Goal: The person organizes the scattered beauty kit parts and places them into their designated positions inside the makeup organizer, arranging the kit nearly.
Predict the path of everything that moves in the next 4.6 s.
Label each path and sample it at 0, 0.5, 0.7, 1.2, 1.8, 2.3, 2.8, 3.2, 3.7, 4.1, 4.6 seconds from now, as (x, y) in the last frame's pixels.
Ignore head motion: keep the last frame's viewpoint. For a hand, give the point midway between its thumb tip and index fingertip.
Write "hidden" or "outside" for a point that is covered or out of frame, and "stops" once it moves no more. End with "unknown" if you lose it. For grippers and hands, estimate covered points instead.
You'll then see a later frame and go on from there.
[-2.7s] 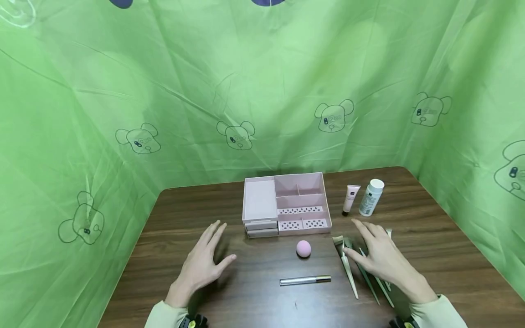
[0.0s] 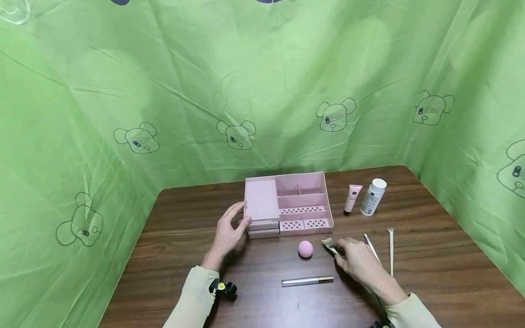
cream makeup brush with wide dark bristles: (347, 267) (338, 251) (332, 243) (318, 228) (303, 214) (292, 204) (279, 195) (271, 191) (260, 191) (255, 192) (253, 194)
right hand: (336, 253) (327, 238) (322, 230) (310, 216) (296, 199) (285, 191) (273, 183) (265, 180) (256, 178) (252, 177) (251, 181)

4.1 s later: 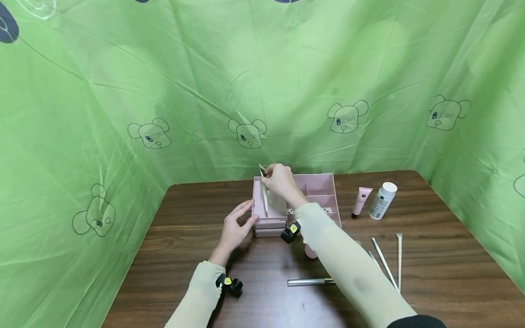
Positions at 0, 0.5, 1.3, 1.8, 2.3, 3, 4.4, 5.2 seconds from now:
right hand: (262, 176) (260, 180) (261, 185) (264, 182) (271, 181) (290, 188) (326, 206) (342, 222)

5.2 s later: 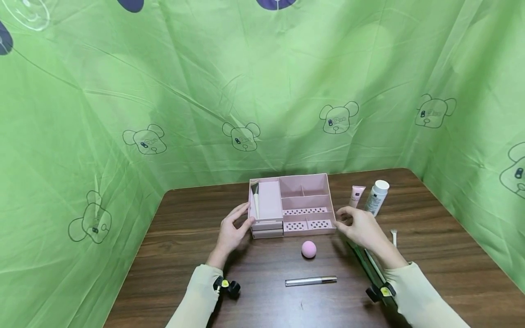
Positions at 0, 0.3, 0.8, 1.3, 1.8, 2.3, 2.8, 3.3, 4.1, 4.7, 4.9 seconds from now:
green makeup brush: (366, 272) (366, 272) (366, 272) (366, 272) (366, 272) (368, 274) (367, 276) (366, 275) (364, 266) (353, 255) (348, 249)
right hand: (337, 220) (341, 224) (345, 229) (349, 235) (351, 245) (354, 253) (354, 255) (355, 254) (351, 245) (341, 232) (337, 227)

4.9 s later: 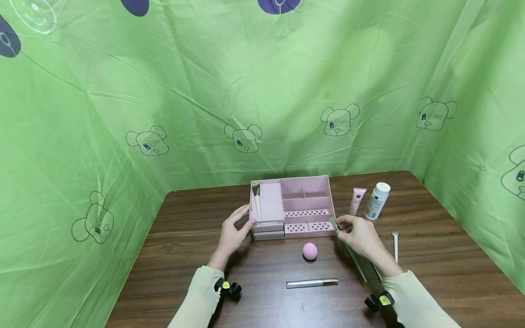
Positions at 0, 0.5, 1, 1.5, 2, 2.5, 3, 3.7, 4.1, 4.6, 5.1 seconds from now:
green makeup brush: (349, 251) (339, 241) (324, 229) (312, 222) (302, 215) (289, 205) (281, 201) (270, 196) (266, 196) (264, 196) (262, 197)
right hand: (338, 229) (329, 221) (315, 210) (303, 203) (292, 197) (280, 187) (272, 182) (262, 177) (259, 176) (258, 177) (256, 180)

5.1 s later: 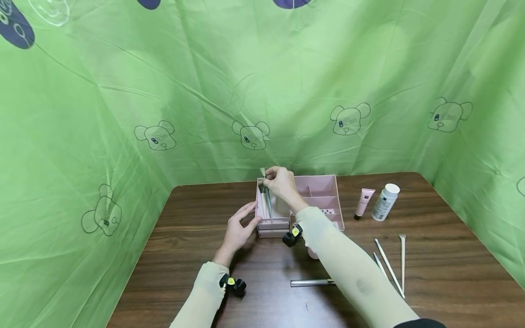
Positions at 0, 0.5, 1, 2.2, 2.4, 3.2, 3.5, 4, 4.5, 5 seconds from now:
right hand: (263, 178) (264, 183) (267, 184) (281, 182) (284, 182) (320, 186) (337, 190) (357, 198) (382, 212) (394, 221)

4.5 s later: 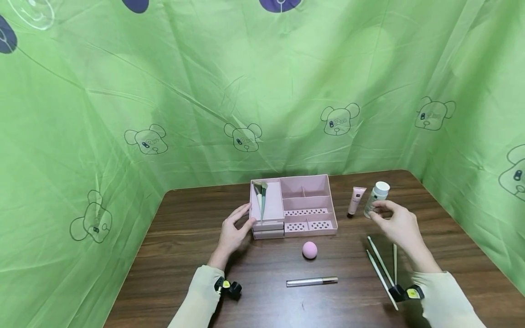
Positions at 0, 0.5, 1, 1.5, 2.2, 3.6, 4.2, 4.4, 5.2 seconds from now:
slim white makeup brush with small angled head: (395, 261) (395, 261) (395, 261) (392, 262) (399, 263) (380, 249) (347, 230) (337, 224) (312, 203)
right hand: (373, 209) (385, 218) (395, 229) (394, 242) (395, 242) (370, 219) (345, 206) (336, 202) (311, 186)

